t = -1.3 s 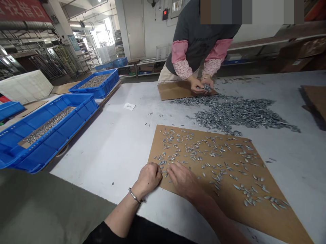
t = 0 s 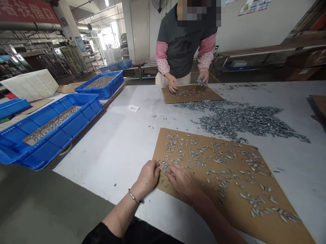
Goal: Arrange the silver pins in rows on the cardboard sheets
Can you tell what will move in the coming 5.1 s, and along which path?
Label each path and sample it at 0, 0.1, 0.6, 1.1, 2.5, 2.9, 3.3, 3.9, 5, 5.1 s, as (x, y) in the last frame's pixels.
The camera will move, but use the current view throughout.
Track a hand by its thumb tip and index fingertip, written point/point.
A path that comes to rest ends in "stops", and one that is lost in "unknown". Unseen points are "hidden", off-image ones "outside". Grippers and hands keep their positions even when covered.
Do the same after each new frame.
silver pins: (168, 165) (166, 165) (165, 163) (165, 168) (164, 167) (171, 172) (168, 171) (167, 170) (169, 167) (169, 167)
left hand: (158, 168)/(160, 168) (159, 168)/(161, 168) (158, 170)/(160, 173) (153, 163)/(156, 166) (149, 157)/(151, 161) (153, 165)/(156, 169) (155, 165)/(157, 168) (156, 166)/(158, 168) (157, 157)/(158, 160) (155, 156)/(156, 158)
right hand: (169, 171)/(170, 177) (169, 168)/(169, 174) (168, 168)/(168, 174) (169, 171)/(169, 177) (160, 174)/(156, 179) (179, 173)/(175, 177) (177, 172)/(175, 177) (172, 169)/(174, 176) (177, 162)/(176, 166) (177, 162)/(176, 164)

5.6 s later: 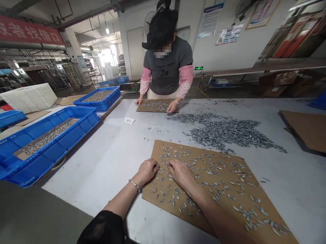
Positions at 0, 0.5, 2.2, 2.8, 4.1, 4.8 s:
silver pins: (164, 175) (163, 179) (163, 182) (172, 185) (168, 185) (179, 193)
left hand: (156, 167)/(158, 169) (153, 165)/(156, 167) (156, 175)/(158, 177) (161, 182)/(159, 189) (159, 198)/(161, 204) (158, 194)/(159, 199)
right hand: (171, 166)/(167, 167) (167, 176)/(166, 181) (169, 182)/(171, 190) (183, 181)/(182, 188) (172, 192)/(172, 201) (198, 194)/(197, 202)

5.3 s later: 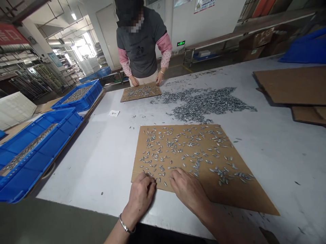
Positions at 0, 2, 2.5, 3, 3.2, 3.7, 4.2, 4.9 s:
silver pins: (163, 170) (171, 170) (167, 168) (169, 170) (173, 171) stops
right hand: (173, 175)/(172, 182) (188, 171)/(188, 178) (175, 167)/(176, 174) (192, 167)/(193, 174) (190, 173)/(192, 179) (182, 173)/(183, 180) (187, 164)/(186, 169) (181, 170)/(183, 176)

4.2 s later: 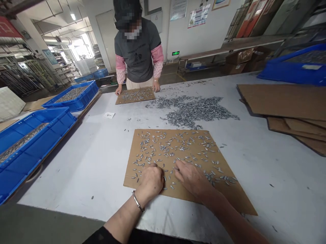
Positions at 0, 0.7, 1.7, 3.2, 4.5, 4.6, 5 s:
silver pins: (169, 173) (166, 173) (163, 174) (167, 173) (152, 172) stops
left hand: (159, 175)/(161, 179) (159, 175)/(161, 178) (159, 180)/(159, 185) (158, 177)/(160, 183) (142, 165)/(145, 168) stops
right hand: (178, 168)/(178, 173) (173, 174)/(174, 180) unknown

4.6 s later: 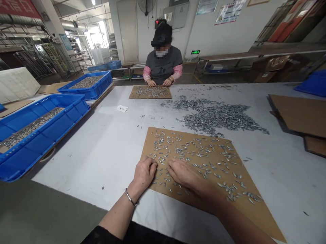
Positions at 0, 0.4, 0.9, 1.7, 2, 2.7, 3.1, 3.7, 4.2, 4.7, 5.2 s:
silver pins: (165, 173) (166, 173) (167, 174) (183, 176) (180, 175) (168, 174) (175, 174) (179, 175) (183, 177) (184, 176) (188, 175)
left hand: (155, 163)/(157, 167) (155, 163)/(157, 167) (155, 164)/(157, 167) (163, 174)/(165, 178) (165, 185)/(167, 190) (159, 188)/(162, 192) (168, 185)/(170, 191) (162, 178)/(166, 181) (167, 171)/(169, 175) (180, 186)/(182, 190) (181, 187)/(182, 193)
right hand: (170, 166)/(171, 173) (173, 168)/(175, 176) (179, 171)/(179, 178) (205, 193)/(205, 201) (195, 186)/(196, 195) (172, 172)/(172, 179) (183, 185)/(181, 193) (190, 194)/(182, 193) (200, 188)/(195, 194) (196, 190)/(190, 196) (222, 198)/(211, 192)

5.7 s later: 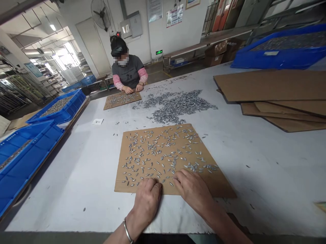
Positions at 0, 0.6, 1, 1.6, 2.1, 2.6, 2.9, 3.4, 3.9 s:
silver pins: (163, 171) (163, 171) (163, 172) (164, 171) (164, 171) (166, 165) (165, 168) (162, 169) (161, 169)
left hand: (157, 185)/(161, 186) (147, 184)/(152, 182) (150, 186)/(154, 184) (152, 184)/(156, 183) (150, 179)/(154, 179) (161, 165)/(162, 170) (158, 167)/(159, 173) (142, 160)/(146, 162) (140, 165)/(144, 164)
right hand: (176, 176)/(177, 183) (178, 171)/(178, 177) (178, 170)/(179, 177) (178, 171)/(180, 178) (180, 170)/(182, 178) (172, 161)/(173, 168) (170, 162)/(170, 170) (183, 163)/(183, 170) (185, 167)/(186, 173)

